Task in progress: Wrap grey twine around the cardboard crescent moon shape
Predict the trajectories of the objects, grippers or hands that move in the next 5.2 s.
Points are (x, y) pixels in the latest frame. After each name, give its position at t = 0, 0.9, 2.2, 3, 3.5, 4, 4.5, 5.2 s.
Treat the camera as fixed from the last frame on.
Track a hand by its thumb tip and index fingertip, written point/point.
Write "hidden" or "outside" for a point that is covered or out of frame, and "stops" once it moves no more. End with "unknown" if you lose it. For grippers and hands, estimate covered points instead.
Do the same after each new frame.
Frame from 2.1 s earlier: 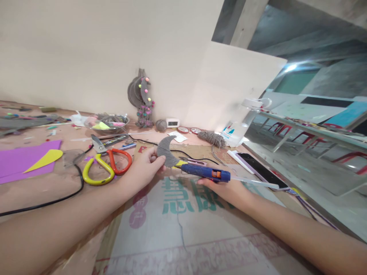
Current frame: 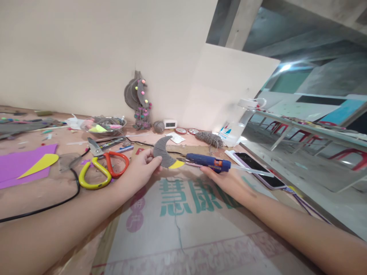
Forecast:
twine-wrapped yellow crescent moon: (161, 151) (161, 151) (161, 151) (161, 152) (163, 155) (165, 159) (170, 162) (173, 165)
blue hot glue gun: (209, 162) (211, 165) (207, 167) (216, 144) (187, 130) (189, 132) stops
left hand: (163, 157)/(161, 161) (163, 156)/(162, 158) (164, 157)/(162, 160) (164, 157)/(163, 156) (163, 156)/(161, 146) (165, 159)/(167, 158) (170, 172)/(173, 165) (177, 182)/(171, 173)
right hand: (201, 166)/(203, 170) (203, 171)/(203, 173) (200, 172)/(200, 172) (210, 149)/(209, 160) (186, 134)/(188, 134) (196, 146)/(197, 147) (183, 176)/(182, 180) (192, 169)/(190, 175)

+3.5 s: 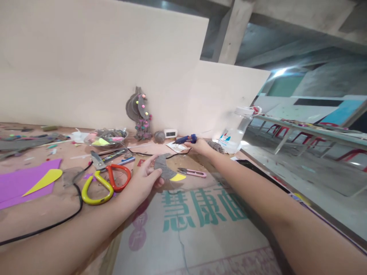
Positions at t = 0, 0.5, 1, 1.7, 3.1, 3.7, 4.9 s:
twine-wrapped yellow crescent moon: (164, 167) (166, 171) (171, 173) (174, 177) (174, 173) (174, 172) (174, 175)
left hand: (164, 168)/(162, 157) (166, 170)/(168, 170) (172, 184)/(174, 176) (179, 194)/(172, 184) (170, 178)/(174, 180) (178, 192)/(177, 179) (177, 194)/(176, 187)
right hand: (186, 143)/(188, 143) (196, 156)/(197, 157) (185, 188)/(184, 191) (193, 181)/(191, 186) (196, 176)/(188, 172) (189, 189)/(190, 190) (192, 182)/(192, 187)

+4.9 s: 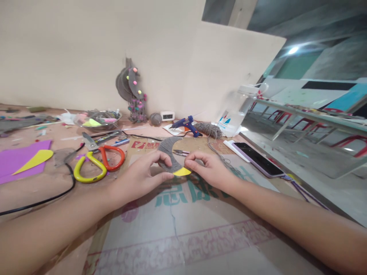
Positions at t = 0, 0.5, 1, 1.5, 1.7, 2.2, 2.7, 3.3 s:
twine-wrapped yellow crescent moon: (169, 155) (170, 155) (168, 153) (165, 147) (165, 147) (167, 152) (169, 154) (161, 143)
left hand: (171, 173)/(170, 166) (173, 174)/(171, 169) (173, 173)/(169, 165) (159, 155)/(167, 160) (166, 162)/(168, 159) (171, 171)/(168, 162) (173, 173)/(169, 166) (160, 153)/(163, 152)
right hand: (186, 162)/(187, 167) (186, 161)/(186, 166) (202, 143)/(192, 149) (186, 162)/(186, 163) (185, 163)/(186, 168) (187, 163)/(180, 155) (185, 163)/(185, 167) (185, 161)/(186, 162)

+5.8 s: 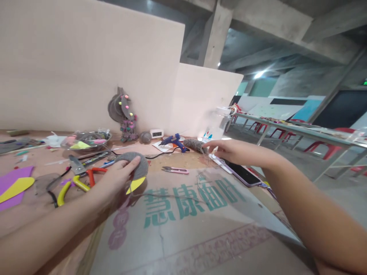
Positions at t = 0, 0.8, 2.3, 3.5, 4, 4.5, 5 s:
twine-wrapped yellow crescent moon: (139, 163) (146, 167) (145, 171) hidden (171, 192) stops
left hand: (143, 157)/(141, 170) (149, 165)/(145, 179) (150, 167)/(143, 181) unknown

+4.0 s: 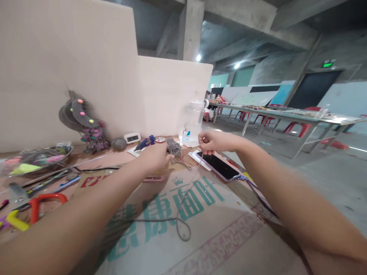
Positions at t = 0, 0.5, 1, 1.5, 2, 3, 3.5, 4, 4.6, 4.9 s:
twine-wrapped yellow crescent moon: (116, 227) (116, 227) (116, 227) (116, 227) (116, 227) (116, 227) (116, 227) (87, 210) (86, 193) (92, 196)
left hand: (174, 157)/(169, 152) (164, 142)/(163, 146) (163, 139)/(162, 145) (184, 135)/(180, 137) (191, 162)/(193, 158) unknown
right hand: (200, 150)/(202, 149) (217, 156)/(211, 157) (228, 148)/(222, 152) (197, 145)/(191, 148) (215, 121)/(211, 120) (256, 128)/(256, 132) unknown

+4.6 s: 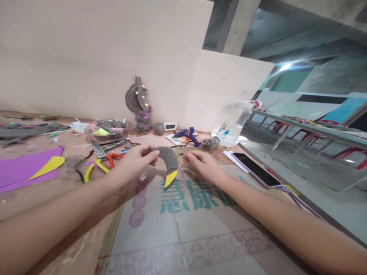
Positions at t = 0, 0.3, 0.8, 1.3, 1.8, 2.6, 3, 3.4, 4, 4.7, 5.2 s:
twine-wrapped yellow crescent moon: (170, 159) (172, 162) (171, 159) (164, 153) (168, 157) (168, 158) (168, 158) (166, 157) (168, 157) (166, 155) (160, 159)
left hand: (159, 152)/(158, 158) (163, 155)/(162, 160) (170, 166)/(167, 171) (163, 156)/(158, 167) (168, 162)/(163, 173) (170, 165)/(161, 176) (170, 165)/(161, 177) (168, 162)/(162, 173) (170, 163)/(164, 174) (167, 159)/(161, 170) (164, 165)/(164, 164)
right hand: (188, 155)/(183, 160) (179, 164)/(179, 170) (180, 163)/(180, 170) (177, 206)/(179, 198) (179, 174)/(174, 167) (179, 176)/(174, 171) (179, 175)/(174, 171) (179, 173)/(174, 162) (174, 173)/(175, 175) (186, 154)/(184, 155) (182, 165)/(181, 168)

